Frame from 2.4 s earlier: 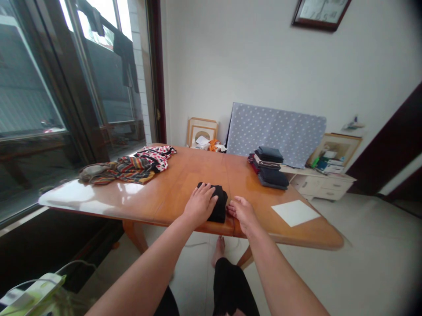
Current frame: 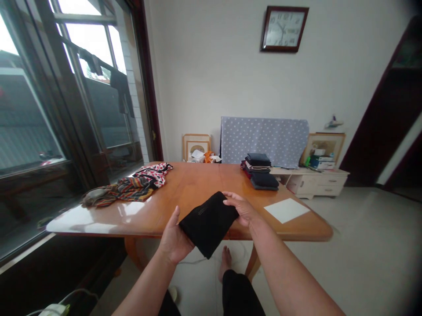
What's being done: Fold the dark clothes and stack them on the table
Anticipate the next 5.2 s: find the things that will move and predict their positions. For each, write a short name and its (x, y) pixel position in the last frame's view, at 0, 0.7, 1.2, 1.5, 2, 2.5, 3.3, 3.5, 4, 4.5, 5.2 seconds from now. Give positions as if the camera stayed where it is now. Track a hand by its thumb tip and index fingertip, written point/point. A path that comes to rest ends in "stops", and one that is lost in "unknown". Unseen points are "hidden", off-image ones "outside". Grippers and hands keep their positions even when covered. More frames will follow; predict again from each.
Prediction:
black garment: (208, 224) (209, 238) (205, 234) (204, 234) (202, 228) (205, 242) (236, 210) (247, 191) (266, 165) (268, 168) (264, 173)
left hand: (185, 209)/(201, 210) (186, 214)/(204, 213) (198, 220)/(199, 212) (193, 220)/(199, 214) (187, 234)/(205, 230) (195, 235)/(200, 227) (229, 200)/(235, 204) (240, 182)/(246, 187) (262, 160)/(261, 159) (266, 163)/(264, 161) unknown
right hand: (224, 203)/(222, 195) (217, 216)/(209, 203) (217, 196)/(215, 194) (210, 236)/(206, 229) (205, 232)/(201, 222) (206, 236)/(205, 227) (252, 199)/(244, 205) (259, 195)/(254, 196) (273, 171)/(271, 170) (276, 173)/(276, 170) (274, 177)/(276, 174)

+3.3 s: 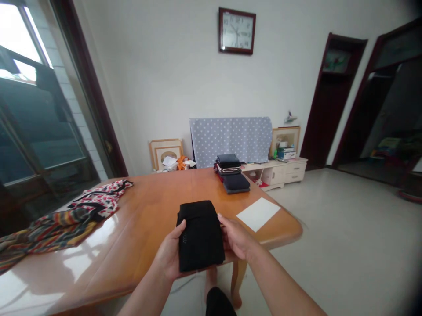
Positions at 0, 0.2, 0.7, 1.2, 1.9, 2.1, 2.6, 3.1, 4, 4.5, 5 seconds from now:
black garment: (200, 235) (214, 206) (234, 169) (238, 171) (235, 176) (237, 176) (239, 177) stops
left hand: (191, 224)/(201, 226) (205, 197)/(213, 200) (229, 164)/(229, 162) (234, 166)/(233, 163) unknown
right hand: (219, 216)/(211, 225) (226, 210)/(223, 211) (242, 174)/(240, 173) (245, 176)/(246, 172) (245, 180)/(247, 176) (245, 180)/(247, 176) (245, 181)/(243, 175) (245, 181)/(243, 177) (254, 177)/(250, 178) unknown

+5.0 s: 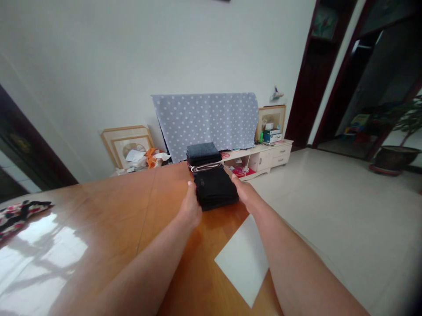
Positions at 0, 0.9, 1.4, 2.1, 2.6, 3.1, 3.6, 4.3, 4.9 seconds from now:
left hand: (192, 182)/(206, 181) (204, 185)/(203, 189) (200, 191)/(198, 197) (205, 189)/(206, 180) (191, 181)/(195, 175) (220, 179)/(215, 171) (220, 186)/(214, 176) (188, 199)/(184, 188) (99, 293)/(104, 271)
right hand: (233, 176)/(228, 183) (230, 183)/(233, 183) (230, 186)/(233, 185) (234, 180)/(233, 187) (239, 179)/(238, 183) (228, 184)/(227, 176) (226, 186)/(223, 178) (247, 174)/(243, 182) (246, 175)/(243, 173)

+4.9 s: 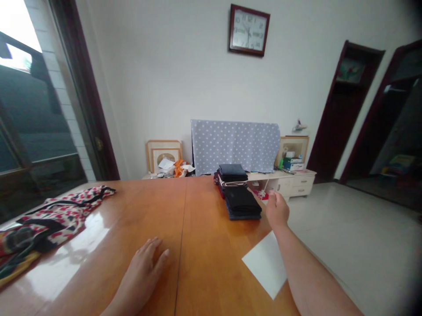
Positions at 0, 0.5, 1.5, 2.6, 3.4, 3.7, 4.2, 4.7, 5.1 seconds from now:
left hand: (165, 254)/(163, 243) (165, 253)/(164, 244) (151, 292)/(152, 284) outside outside outside outside (169, 263)/(166, 267) (180, 246)/(183, 249)
right hand: (272, 194)/(269, 192) (246, 224)/(250, 237) (235, 281)/(236, 289) (231, 285)/(236, 292) (232, 286)/(236, 293) (231, 286)/(237, 294) (231, 282)/(238, 296) (243, 233)/(242, 234) (244, 215)/(246, 197)

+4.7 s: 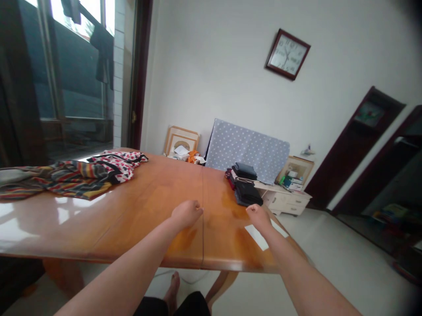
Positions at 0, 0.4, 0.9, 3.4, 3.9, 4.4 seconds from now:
black garment: (248, 192) (246, 189) (248, 190) (206, 192) stops
navy blue garment: hidden hidden (246, 201) (249, 194) (253, 193) (252, 210)
left hand: (202, 210)/(198, 213) (206, 205)/(206, 208) (206, 206)/(206, 210) (246, 187)/(243, 186) (252, 187)/(250, 185) (245, 213)/(248, 209)
right hand: (249, 210)/(248, 212) (250, 201)/(254, 190) (258, 187)/(259, 186) (260, 199)/(258, 200) (267, 199)/(258, 202) (272, 200)/(265, 201)

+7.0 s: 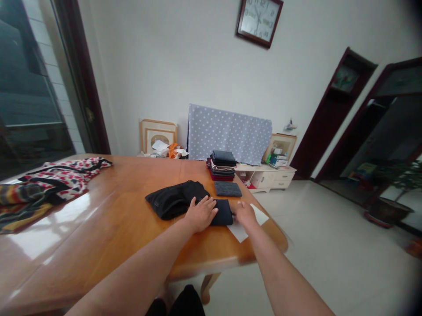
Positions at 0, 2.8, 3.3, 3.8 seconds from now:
navy blue garment: (220, 212) (213, 214) (209, 207) (206, 172)
left hand: (218, 211)/(220, 205) (199, 201)/(199, 204) (203, 200)/(204, 198) unknown
right hand: (237, 200)/(233, 207) (211, 208)/(211, 200) (210, 207)/(209, 206) (209, 167)/(204, 169)

